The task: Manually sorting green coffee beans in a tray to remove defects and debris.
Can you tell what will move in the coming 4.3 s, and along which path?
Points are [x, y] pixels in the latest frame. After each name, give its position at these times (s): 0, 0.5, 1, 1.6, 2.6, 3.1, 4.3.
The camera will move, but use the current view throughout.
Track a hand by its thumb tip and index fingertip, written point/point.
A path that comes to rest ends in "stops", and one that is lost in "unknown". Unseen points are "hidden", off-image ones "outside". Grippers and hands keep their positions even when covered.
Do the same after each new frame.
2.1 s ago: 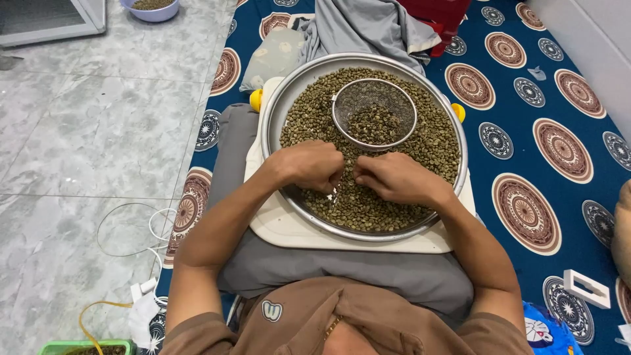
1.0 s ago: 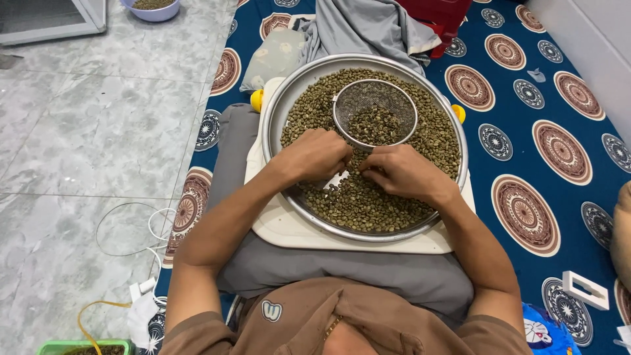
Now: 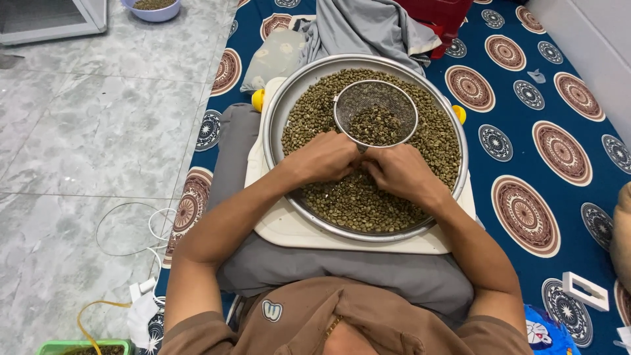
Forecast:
left hand: [347, 169]/[350, 170] [364, 121]/[363, 121] [329, 152]/[333, 150] [325, 154]/[331, 151] [336, 155]/[340, 159] [336, 165]/[340, 167] [347, 173]/[351, 173]
right hand: [369, 167]/[366, 163] [362, 167]/[361, 163] [362, 164]/[363, 164] [378, 127]/[372, 124] [360, 174]/[360, 171] [385, 122]/[381, 110] [381, 127]/[378, 124]

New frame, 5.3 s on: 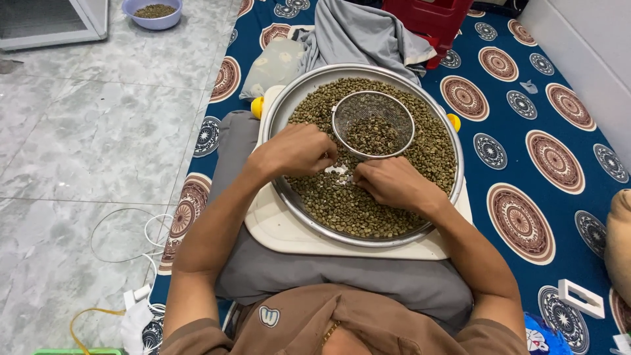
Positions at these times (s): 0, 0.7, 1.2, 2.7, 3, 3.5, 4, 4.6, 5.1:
left hand: [328, 159]/[331, 160] [328, 158]/[328, 158] [345, 136]/[346, 135] [340, 168]/[342, 168] [360, 128]/[363, 130] [340, 159]/[339, 161] [343, 161]/[344, 161] [345, 150]/[350, 151] [346, 161]/[349, 162]
right hand: [361, 185]/[364, 181] [370, 151]/[368, 146] [372, 156]/[367, 154] [371, 177]/[367, 174] [374, 169]/[370, 165] [360, 169]/[360, 169] [366, 167]/[362, 166] [375, 162]/[369, 161] [372, 172]/[372, 166]

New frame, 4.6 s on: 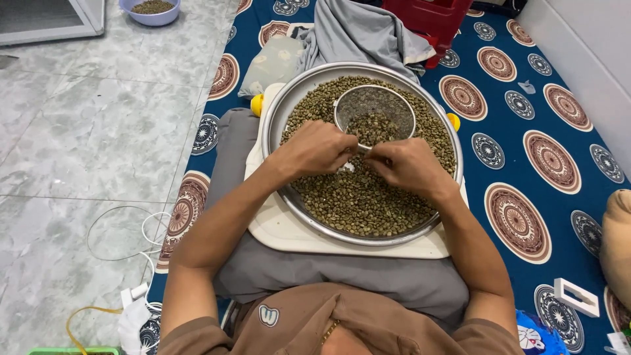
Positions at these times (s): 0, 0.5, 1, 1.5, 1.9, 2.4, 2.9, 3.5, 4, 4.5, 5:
left hand: [345, 149]/[349, 150] [345, 160]/[348, 161] [348, 160]/[351, 160] [350, 165]/[351, 165] [344, 165]/[343, 164] [338, 161]/[337, 163] [339, 158]/[341, 159] [336, 160]/[341, 161] [334, 163]/[336, 163] [336, 166]/[339, 167] [318, 141]/[314, 152]
right hand: [374, 161]/[369, 159] [371, 171]/[371, 165] [375, 171]/[375, 167] [372, 171]/[375, 166] [372, 152]/[367, 146] [368, 165]/[365, 161] [358, 166]/[357, 164] [369, 139]/[374, 134] [371, 155]/[366, 146] [376, 153]/[375, 149] [365, 163]/[362, 156]

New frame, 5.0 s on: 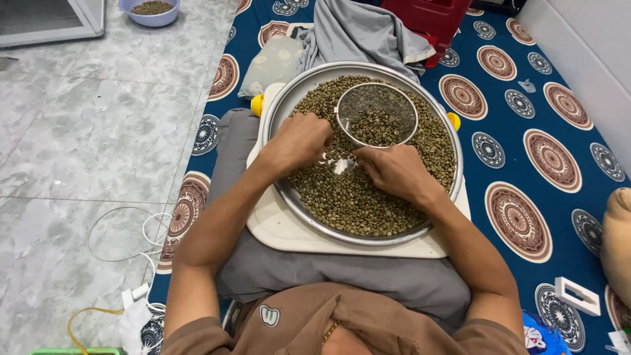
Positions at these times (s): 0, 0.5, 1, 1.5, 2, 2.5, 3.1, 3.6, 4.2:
left hand: [318, 141]/[314, 151] [314, 155]/[316, 158] [331, 150]/[333, 154] [331, 177]/[336, 169] [325, 177]/[329, 171] [332, 187]/[338, 185] [327, 184]/[331, 188] [339, 187]/[347, 189] [335, 186]/[339, 188]
right hand: [365, 162]/[362, 155] [360, 165]/[358, 158] [361, 164]/[351, 152] [366, 180]/[363, 174] [350, 194]/[350, 184] [365, 208]/[365, 203] [360, 217]/[363, 213] [368, 189]/[370, 186] [352, 195]/[355, 194]

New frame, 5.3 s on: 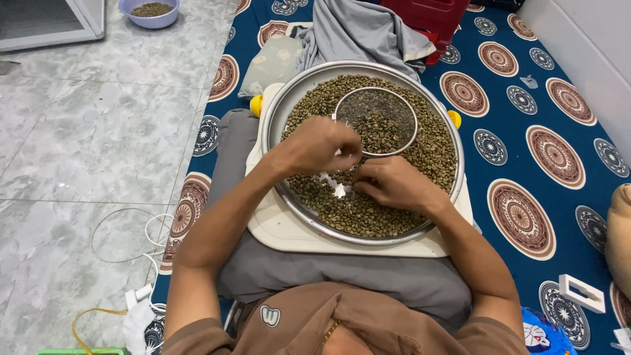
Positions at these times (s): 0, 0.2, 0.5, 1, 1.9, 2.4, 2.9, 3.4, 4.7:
green coffee bean: [359, 155] [360, 140] hidden hidden hidden hidden hidden hidden hidden
left hand: [352, 154]/[355, 155] [357, 139]/[356, 138] [326, 173]/[328, 171] [329, 204]/[332, 201] [325, 200]/[330, 198] [340, 207]/[347, 208] [358, 133]/[359, 133] [339, 162]/[340, 162] [343, 149]/[349, 153]
right hand: [361, 187]/[360, 184] [349, 194]/[349, 190] [354, 194]/[357, 193] [363, 174]/[361, 176] [391, 131]/[385, 118] [375, 195]/[366, 191] [358, 210]/[357, 205] [354, 209]/[357, 207] [355, 178]/[355, 176]

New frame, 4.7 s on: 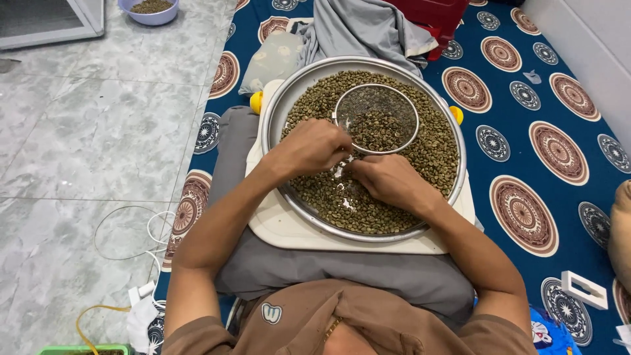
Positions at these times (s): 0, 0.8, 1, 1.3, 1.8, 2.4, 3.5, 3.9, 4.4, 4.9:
left hand: [343, 148]/[349, 151] [339, 168]/[338, 169] [336, 169]/[336, 169] [358, 132]/[355, 135] [333, 166]/[336, 167] [335, 168]/[337, 170] [338, 163]/[337, 162] [365, 133]/[363, 133] [335, 152]/[337, 156] [326, 149]/[324, 155]
right hand: [355, 176]/[356, 174] [360, 185]/[363, 183] [360, 179]/[360, 176] [351, 179]/[351, 175] [373, 138]/[372, 132] [354, 178]/[353, 174] [379, 141]/[383, 136] [375, 167]/[375, 167] [370, 168]/[372, 166] [377, 127]/[384, 122]

